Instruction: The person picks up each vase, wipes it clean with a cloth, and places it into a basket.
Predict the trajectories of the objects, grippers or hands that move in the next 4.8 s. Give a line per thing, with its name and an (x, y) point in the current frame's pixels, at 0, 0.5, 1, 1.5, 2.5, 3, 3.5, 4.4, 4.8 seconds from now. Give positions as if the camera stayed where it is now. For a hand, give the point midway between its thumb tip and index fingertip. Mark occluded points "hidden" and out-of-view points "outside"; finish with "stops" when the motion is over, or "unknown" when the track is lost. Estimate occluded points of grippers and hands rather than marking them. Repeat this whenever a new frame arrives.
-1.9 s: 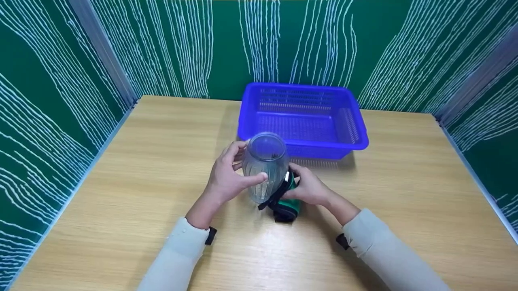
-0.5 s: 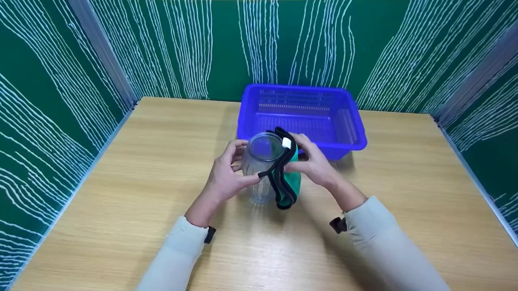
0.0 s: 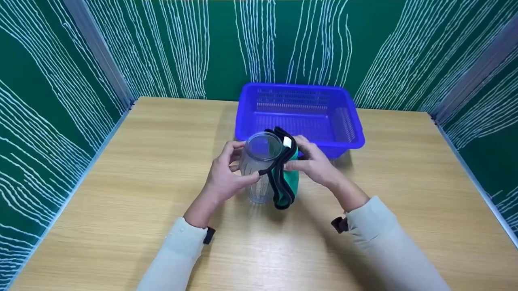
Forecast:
green cloth with black trim: (283, 171) (285, 175) (283, 185) (283, 193) (283, 191) (284, 181) (286, 172) stops
right hand: (291, 153) (292, 163) (290, 173) (286, 184) (289, 175) (293, 163) (295, 150) (293, 152) (293, 159)

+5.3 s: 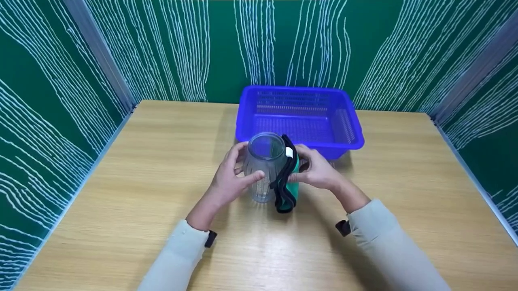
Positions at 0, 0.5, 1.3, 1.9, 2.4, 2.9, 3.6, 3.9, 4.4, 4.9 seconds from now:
green cloth with black trim: (287, 176) (285, 184) (285, 193) (284, 195) (284, 195) (285, 193) (285, 181) (284, 175) stops
right hand: (293, 166) (292, 175) (289, 183) (287, 186) (288, 185) (290, 181) (293, 168) (292, 158) (288, 150) (289, 160)

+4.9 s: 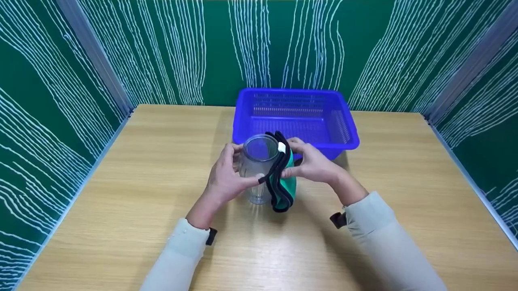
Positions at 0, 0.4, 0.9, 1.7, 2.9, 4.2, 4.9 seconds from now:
green cloth with black trim: (281, 173) (281, 180) (281, 190) (281, 197) (281, 186) (282, 171) (283, 171)
right hand: (285, 161) (287, 171) (287, 180) (286, 190) (288, 176) (288, 150) (287, 155)

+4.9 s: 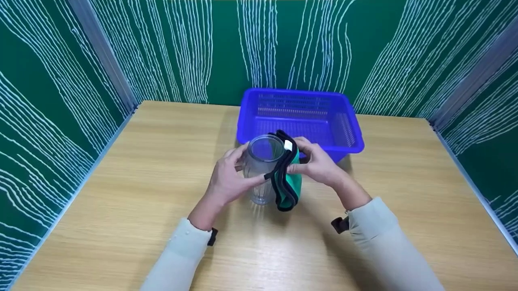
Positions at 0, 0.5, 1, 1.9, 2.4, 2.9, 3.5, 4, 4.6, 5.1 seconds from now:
green cloth with black trim: (287, 172) (288, 175) (286, 182) (284, 197) (284, 198) (286, 196) (287, 187) (288, 182) (290, 174) (291, 170)
right hand: (291, 156) (292, 162) (293, 172) (290, 186) (288, 186) (291, 186) (294, 177) (296, 173) (296, 160) (296, 153)

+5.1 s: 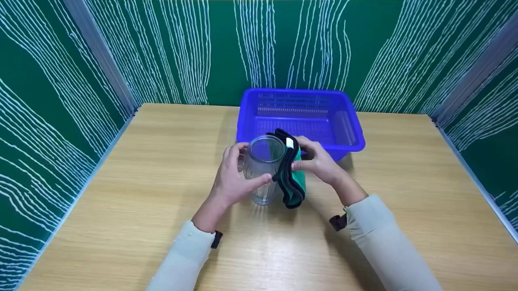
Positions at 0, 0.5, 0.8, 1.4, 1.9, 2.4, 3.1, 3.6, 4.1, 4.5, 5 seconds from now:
green cloth with black trim: (291, 171) (292, 170) (291, 170) (291, 171) (292, 175) (290, 181) (289, 193) stops
right hand: (296, 153) (295, 149) (296, 149) (296, 158) (297, 166) (298, 174) (297, 184) (294, 188) stops

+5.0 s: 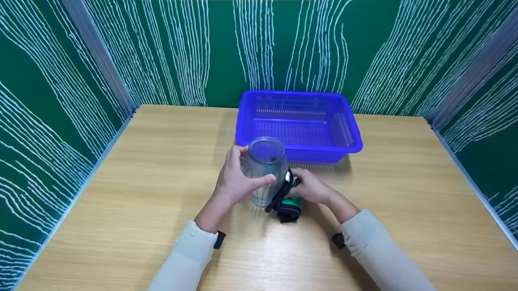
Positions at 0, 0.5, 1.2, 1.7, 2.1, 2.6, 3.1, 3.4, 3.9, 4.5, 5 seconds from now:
green cloth with black trim: (287, 197) (288, 195) (289, 187) (290, 182) (291, 176) (292, 172) (293, 170) (292, 171) (291, 176) (290, 182) (287, 192)
right hand: (292, 187) (295, 185) (297, 178) (298, 173) (298, 166) (295, 159) (293, 153) (295, 157) (297, 165) (299, 174) (298, 181)

